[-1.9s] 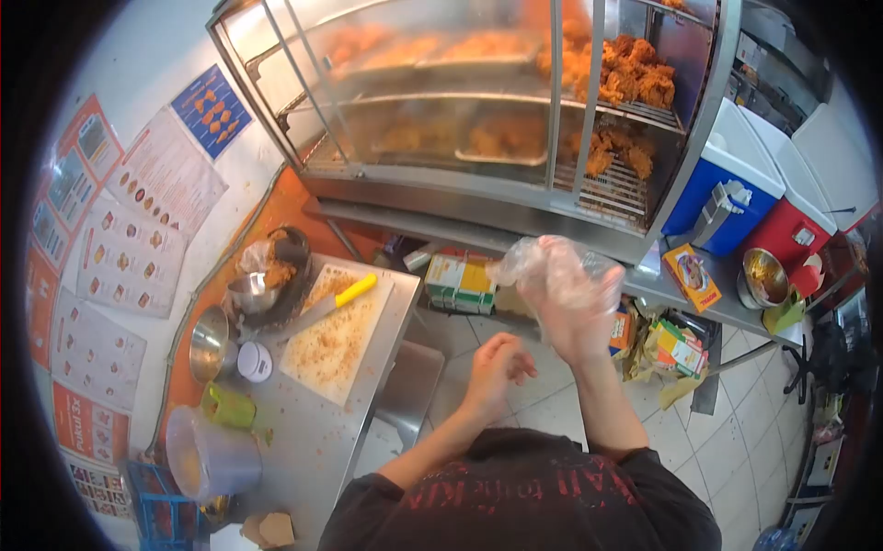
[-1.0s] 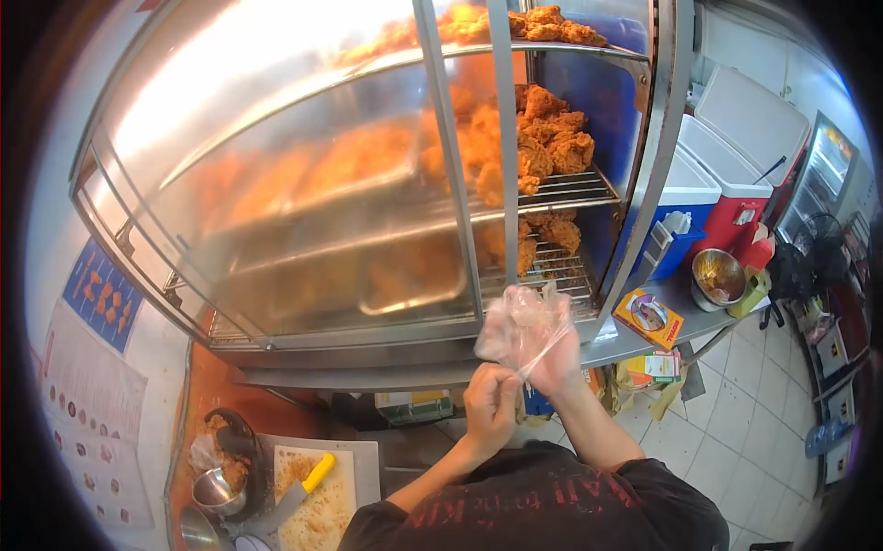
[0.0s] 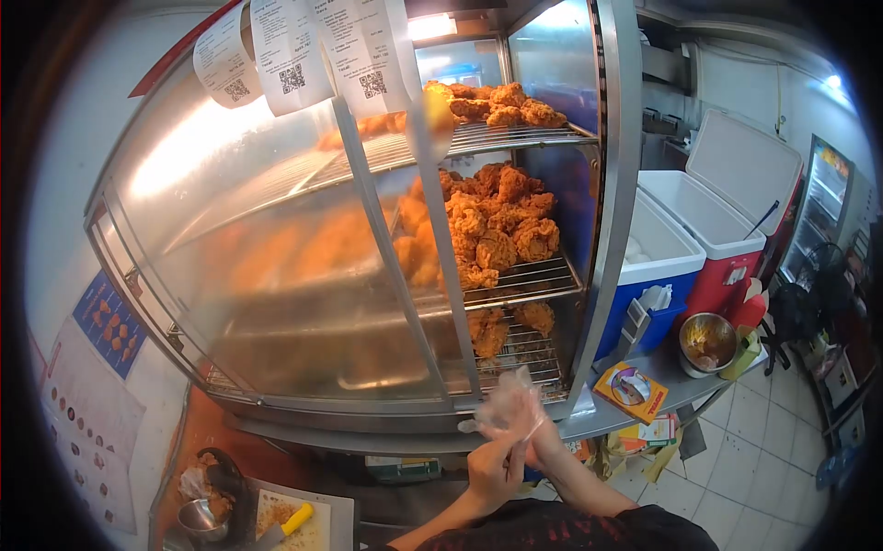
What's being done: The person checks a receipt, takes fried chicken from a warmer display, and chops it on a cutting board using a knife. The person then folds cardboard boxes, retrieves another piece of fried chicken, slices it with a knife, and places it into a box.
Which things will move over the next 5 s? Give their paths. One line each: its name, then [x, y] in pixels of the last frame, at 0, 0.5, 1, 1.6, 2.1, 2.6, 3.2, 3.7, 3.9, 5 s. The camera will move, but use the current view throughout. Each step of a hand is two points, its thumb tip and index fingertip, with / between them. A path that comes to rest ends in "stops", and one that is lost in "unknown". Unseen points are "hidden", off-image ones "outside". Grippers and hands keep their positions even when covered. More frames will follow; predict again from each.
yellow-handled knife: [281, 532] [281, 532] [281, 532] [281, 532] [281, 532] [281, 532] [281, 532] [271, 534] [266, 535] [299, 543]
piece of fried chicken: hidden hidden hidden hidden hidden [510, 57] outside stops
left hand: [520, 439]/[520, 433] [542, 439]/[545, 430] [522, 424]/[521, 420] [553, 459]/[554, 460] [439, 445]/[447, 444] [429, 494]/[435, 494] outside outside outside outside
right hand: [532, 388]/[503, 381] [562, 368]/[515, 348] [513, 401]/[522, 342] [531, 367]/[518, 341] [479, 88]/[465, 89] [491, 86]/[494, 64] outside [286, 526]/[282, 523] [273, 525]/[273, 518] [306, 528]/[305, 527]

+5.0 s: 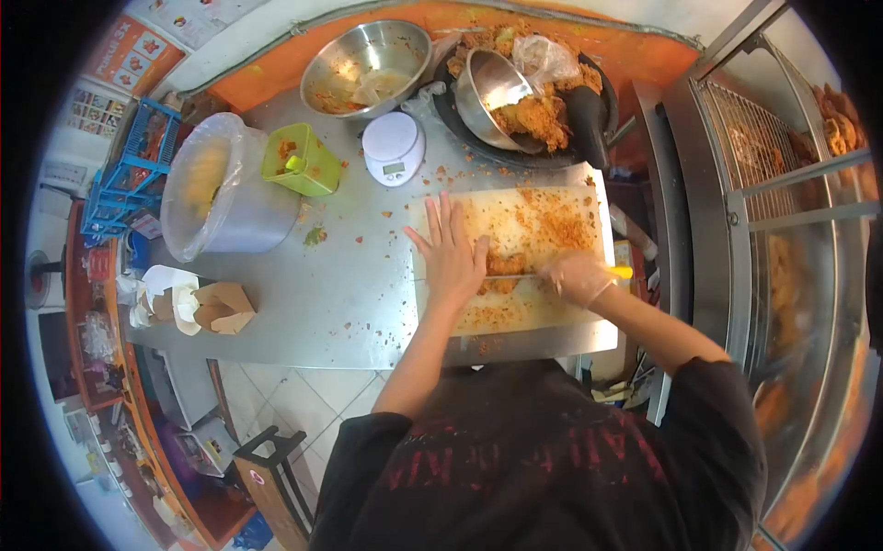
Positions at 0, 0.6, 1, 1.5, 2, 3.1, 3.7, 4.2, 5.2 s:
yellow-handled knife: [528, 275] [530, 270] [526, 270] [482, 294] [489, 280] [504, 266] [529, 264] [535, 281] [531, 211]
left hand: [483, 238]/[454, 205] [485, 241]/[459, 212] [467, 214]/[451, 187] [519, 225]/[499, 229] [527, 206]/[511, 215] [547, 198]/[528, 204] [576, 207]/[555, 214] [581, 227]/[559, 232] [230, 337]/[245, 336]
right hand: [553, 276]/[553, 271] [551, 274]/[548, 272] [557, 292]/[549, 279] [480, 333]/[492, 326] [486, 329]/[496, 318] [504, 303]/[508, 297] [530, 305]/[534, 299] [526, 332]/[533, 321] [455, 281]/[493, 244]

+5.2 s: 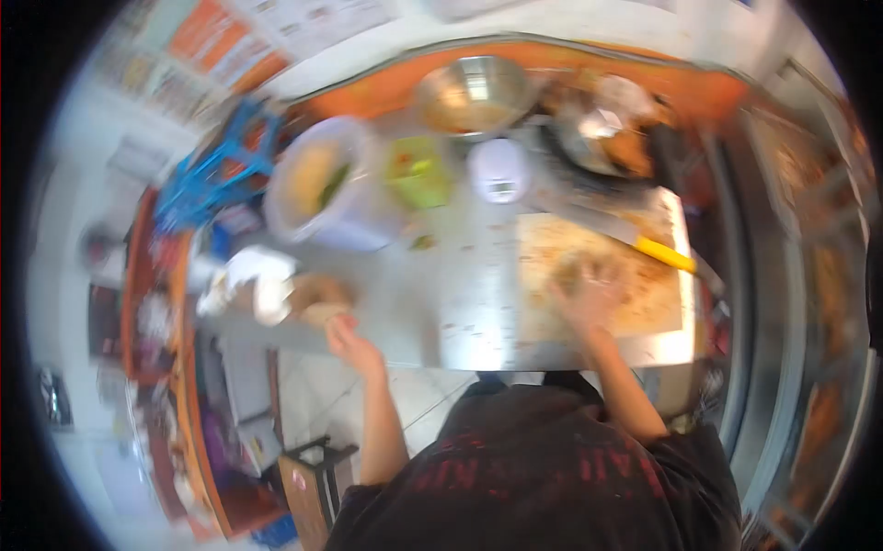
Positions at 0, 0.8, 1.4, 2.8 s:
piece of fried chicken: [585, 275] [594, 268] [458, 275] hidden
brown cardboard food box: [323, 299] [455, 282] [468, 293] [286, 298]
left hand: [333, 317]/[348, 320] [412, 285]/[407, 289] [434, 298]/[431, 303] [253, 397]/[260, 398]
right hand: [557, 286]/[590, 255] [572, 271]/[586, 268] [441, 285]/[446, 277] [246, 327]/[242, 317]

